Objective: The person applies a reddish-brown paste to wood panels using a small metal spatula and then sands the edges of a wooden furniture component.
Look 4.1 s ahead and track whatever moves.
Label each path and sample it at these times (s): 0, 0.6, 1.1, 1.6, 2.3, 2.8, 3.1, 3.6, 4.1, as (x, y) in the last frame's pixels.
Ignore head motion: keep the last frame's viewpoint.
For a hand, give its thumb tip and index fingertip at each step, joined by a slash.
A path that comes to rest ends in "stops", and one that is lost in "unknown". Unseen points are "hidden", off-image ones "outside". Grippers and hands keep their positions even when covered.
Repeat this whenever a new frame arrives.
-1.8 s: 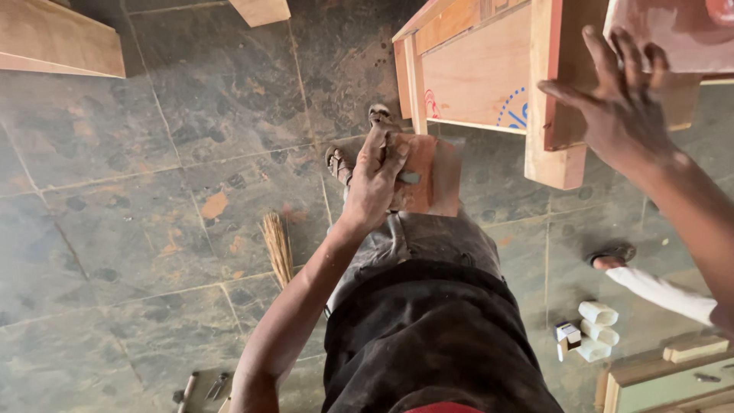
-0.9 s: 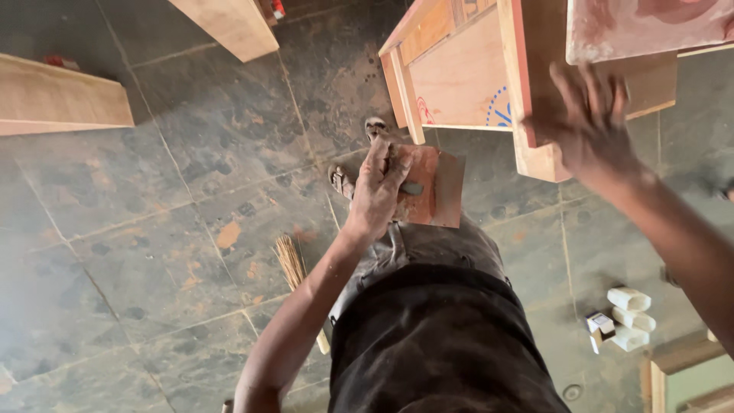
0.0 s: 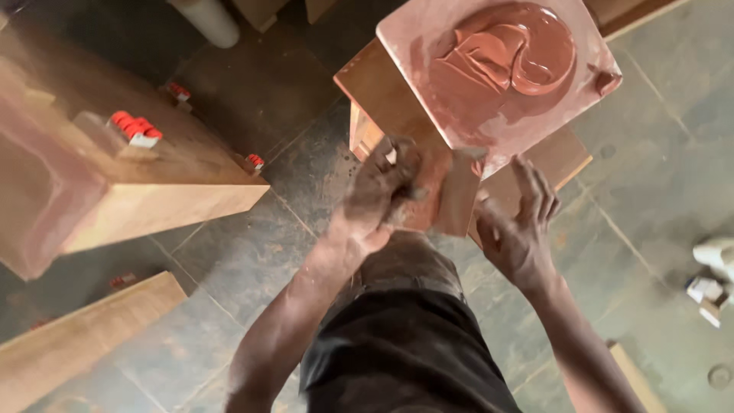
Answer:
flat metal putty spatula: (438, 192) (416, 140) (425, 138) (440, 101) (480, 158) (396, 65) (490, 145) (406, 73) (430, 99)
left hand: (416, 161)/(420, 151) (416, 96)/(422, 81) (397, 115)/(387, 117) (386, 76)/(389, 73) (378, 51)/(384, 26) (375, 57)/(387, 28) (375, 55)/(386, 27) (377, 53)/(380, 25) (378, 51)/(379, 28)
right hand: (482, 215)/(493, 181) (412, 172)/(490, 134) (357, 150)/(415, 153) (426, 130)/(442, 87) (478, 170)/(496, 153) (394, 78)/(417, 56) (481, 154)/(498, 138) (403, 92)/(420, 71) (402, 115)/(432, 90)

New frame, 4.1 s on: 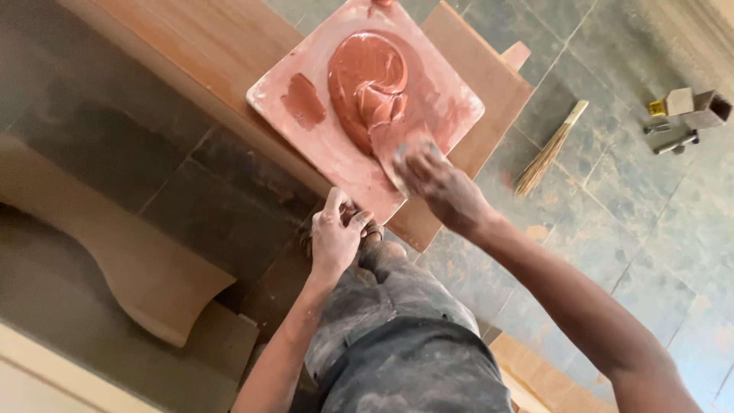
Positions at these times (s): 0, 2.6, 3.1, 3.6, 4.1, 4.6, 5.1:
flat metal putty spatula: (406, 155) (530, 182) (512, 113) (503, 115) (496, 118) (444, 213) (382, 279)
right hand: (426, 178)/(398, 155) (533, 185)/(532, 183) (514, 118)/(516, 113) (499, 127)/(506, 111) (493, 133)/(497, 119) (439, 221)/(441, 205) (380, 296)/(387, 281)

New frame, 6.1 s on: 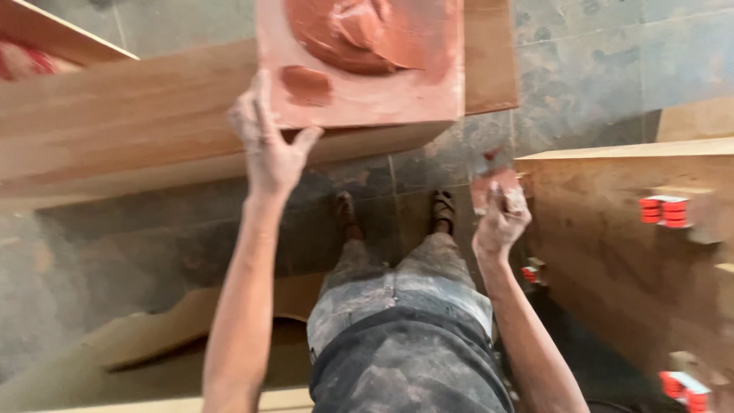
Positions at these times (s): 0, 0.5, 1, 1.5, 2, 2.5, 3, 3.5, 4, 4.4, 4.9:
flat metal putty spatula: (493, 181) (514, 157) (499, 143) (486, 147) (510, 133) (535, 135) (504, 136) (427, 149) (307, 161) (232, 170) (181, 191)
square pink tray of reddish-brown paste: (361, 40) (396, 35) (393, 74) (393, 74) (393, 74) (393, 74) (393, 74) (393, 74) (393, 74) hidden hidden
left hand: (318, 133)/(264, 72) (365, 116)/(303, 50) (329, 122)/(301, 90) (321, 138)/(301, 115) (221, 164)/(190, 144) (146, 143)/(110, 120) (188, 155)/(160, 135) (169, 171)/(143, 152) (67, 194)/(27, 181) outside outside
right hand: (494, 185)/(490, 196) (513, 160)/(518, 155) (491, 146)/(507, 136) (482, 145)/(497, 132) (512, 122)/(535, 111) (542, 117)/(566, 123) (509, 120)/(526, 111) (424, 140)/(444, 125) (302, 154)/(314, 141) (225, 165)/(237, 151) (174, 190)/(187, 173)

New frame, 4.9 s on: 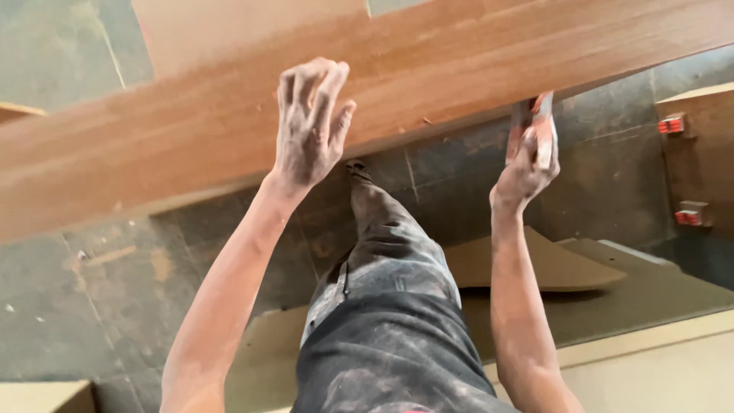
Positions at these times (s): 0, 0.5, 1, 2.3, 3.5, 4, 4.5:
flat metal putty spatula: (533, 130) (448, 164) (353, 182) (81, 256) outside outside outside
left hand: (347, 107)/(341, 69) (302, 119)/(305, 81) (206, 170)/(218, 157) unknown
right hand: (530, 129)/(540, 110) (445, 161)/(453, 152) (347, 181)/(359, 171) (79, 253)/(75, 239) outside outside outside

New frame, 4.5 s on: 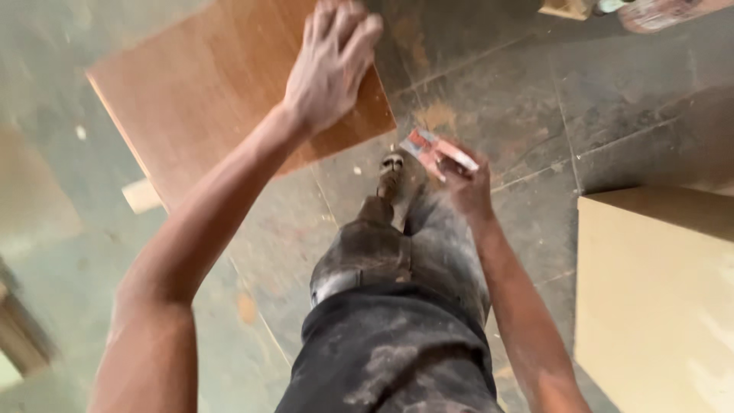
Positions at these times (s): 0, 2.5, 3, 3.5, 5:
flat metal putty spatula: (438, 154) (276, 203) (218, 237) (277, 236) (323, 261)
right hand: (442, 155)/(436, 137) (271, 198)/(273, 186) (217, 239)/(218, 228) (278, 242)/(277, 228) (343, 312)/(374, 297)

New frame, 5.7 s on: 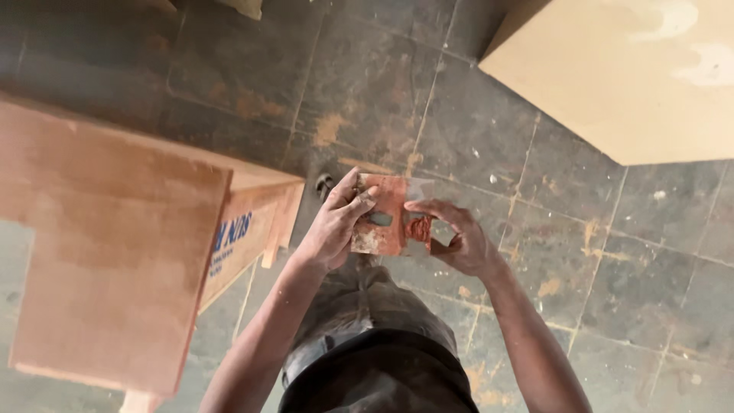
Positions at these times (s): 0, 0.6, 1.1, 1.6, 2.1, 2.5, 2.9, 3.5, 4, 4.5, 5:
flat metal putty spatula: (391, 216) (327, 94) (288, 3) outside outside outside outside outside outside outside outside
left hand: (369, 189)/(372, 171) (307, 76)/(306, 74) outside outside outside outside outside outside outside outside outside
right hand: (421, 244)/(415, 205) (360, 121)/(347, 98) outside/(317, 3) outside outside outside outside outside outside outside outside

